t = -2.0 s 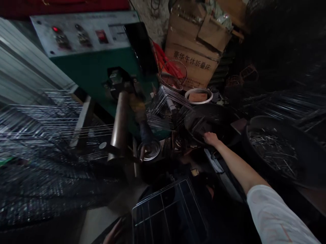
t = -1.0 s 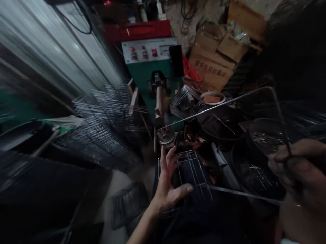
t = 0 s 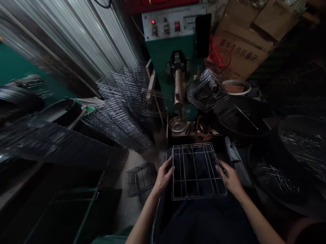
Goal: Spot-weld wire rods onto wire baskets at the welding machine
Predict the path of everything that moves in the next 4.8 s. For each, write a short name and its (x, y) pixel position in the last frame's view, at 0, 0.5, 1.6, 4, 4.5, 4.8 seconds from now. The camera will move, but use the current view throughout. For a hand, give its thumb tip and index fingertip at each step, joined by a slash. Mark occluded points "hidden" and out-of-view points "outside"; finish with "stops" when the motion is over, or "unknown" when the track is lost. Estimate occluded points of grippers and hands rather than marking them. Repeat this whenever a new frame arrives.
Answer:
wire basket: (197, 171) (197, 171) hidden (191, 154) stops
bunch of short wire rods: hidden hidden hidden hidden (322, 159) outside
right hand: (217, 166)/(213, 160) (218, 170)/(213, 163) (237, 183)/(232, 164) (289, 152)/(293, 156) (307, 155)/(312, 159) (317, 157)/outside

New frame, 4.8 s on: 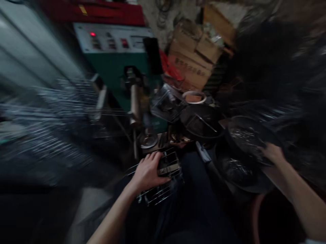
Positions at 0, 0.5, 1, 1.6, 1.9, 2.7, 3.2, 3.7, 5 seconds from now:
wire basket: (159, 178) (155, 176) (139, 167) (135, 163) (135, 163) (135, 161) (135, 158) (135, 151) (134, 146)
bunch of short wire rods: (262, 149) (203, 156) (165, 164) (159, 161) (158, 161) (156, 156) (155, 154) (152, 146) (169, 142)
left hand: (167, 178)/(163, 157) (159, 184)/(157, 160) (146, 173)/(143, 154) (141, 171)/(137, 153) (141, 170)/(137, 151) (139, 165)/(137, 146) (141, 161)/(136, 146) (138, 153)/(135, 138) (121, 163)/(106, 143)
right hand: (253, 145)/(259, 148) (199, 161)/(196, 160) (159, 163)/(150, 159) (155, 161)/(147, 158) (154, 161)/(146, 158) (151, 155)/(144, 153) (150, 153)/(144, 151) (146, 145)/(142, 144) (164, 143)/(166, 143)

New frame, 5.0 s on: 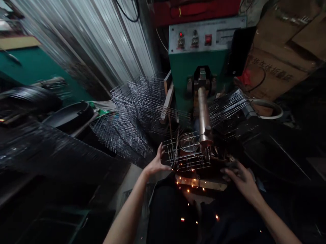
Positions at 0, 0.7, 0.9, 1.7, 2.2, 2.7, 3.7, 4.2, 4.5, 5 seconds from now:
wire basket: (185, 152) (182, 151) (183, 151) (222, 175) (226, 175) (222, 170) (215, 163) (210, 157) (210, 156) (207, 157)
bunch of short wire rods: (232, 169) (229, 180) (230, 180) (213, 181) (216, 182) (214, 177) (211, 164) (215, 157) (214, 156) (235, 169)
left hand: (172, 167)/(163, 140) (169, 158)/(166, 140) (169, 159)/(166, 141) (205, 185)/(198, 159) (209, 184)/(203, 165) (208, 178)/(202, 160) (205, 165)/(198, 149) (203, 157)/(196, 142) (203, 157)/(195, 141) (193, 172)/(176, 151)
right hand: (225, 169)/(225, 167) (223, 186)/(227, 187) (225, 186)/(228, 188) (214, 185)/(204, 178) (218, 186)/(206, 179) (215, 179)/(204, 175) (210, 163)/(205, 165) (211, 154)/(210, 156) (210, 154)/(209, 156) (227, 167)/(224, 163)

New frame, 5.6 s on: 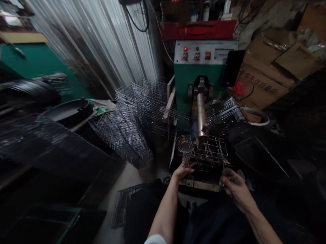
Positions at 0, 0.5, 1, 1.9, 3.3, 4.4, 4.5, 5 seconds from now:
wire basket: (205, 154) (195, 161) (211, 178) (216, 164) (210, 158) (203, 155) (203, 155) (194, 158)
bunch of short wire rods: (224, 178) (234, 186) (210, 188) (213, 178) (207, 161) (223, 157) (227, 159) (223, 173)
left hand: (193, 172)/(188, 154) (178, 174)/(173, 157) (199, 190)/(189, 164) (205, 177)/(197, 158) (201, 164)/(194, 149) unknown
right hand: (221, 176)/(223, 177) (226, 182)/(227, 184) (208, 188)/(203, 188) (210, 174)/(200, 170) (205, 158)/(202, 156) (216, 155)/(215, 154) (219, 157)/(219, 155) (227, 177)/(220, 169)

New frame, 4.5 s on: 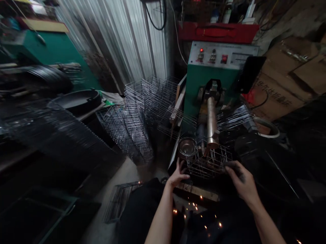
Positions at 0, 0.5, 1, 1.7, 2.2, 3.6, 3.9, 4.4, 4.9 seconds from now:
wire basket: (206, 161) (197, 164) (211, 183) (223, 175) (223, 172) (216, 165) (216, 165) (212, 161) (210, 159)
bunch of short wire rods: (234, 170) (231, 186) (204, 192) (214, 184) (212, 179) (210, 165) (210, 164) hidden hidden
left hand: (189, 175)/(179, 155) (184, 178)/(176, 159) (194, 193)/(189, 166) (206, 183)/(203, 165) (205, 179)/(203, 161) (205, 170)/(200, 152) (205, 169)/(200, 152) (204, 162)/(199, 145) (203, 160)/(199, 144)
right hand: (226, 168)/(226, 165) (235, 192)/(227, 181) (204, 193)/(198, 191) (215, 184)/(205, 178) (213, 180)/(204, 176) (209, 166)/(207, 164) (209, 166)/(208, 163) (212, 157)/(211, 151) (210, 155)/(210, 151)

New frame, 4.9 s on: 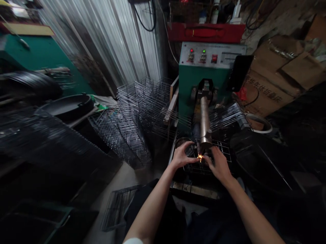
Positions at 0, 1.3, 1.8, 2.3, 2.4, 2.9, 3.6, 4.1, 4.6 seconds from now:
wire basket: (206, 158) (208, 160) (207, 166) (201, 169) (200, 170) (203, 176) (201, 176) (199, 169) (195, 161)
short wire rod: hidden hidden hidden hidden outside (223, 191) (206, 178) (204, 165) (203, 160)
left hand: (199, 160)/(194, 144) (193, 168)/(188, 138) (197, 173)/(192, 148) unknown
right hand: (206, 154)/(205, 150) (285, 239)/outside unknown

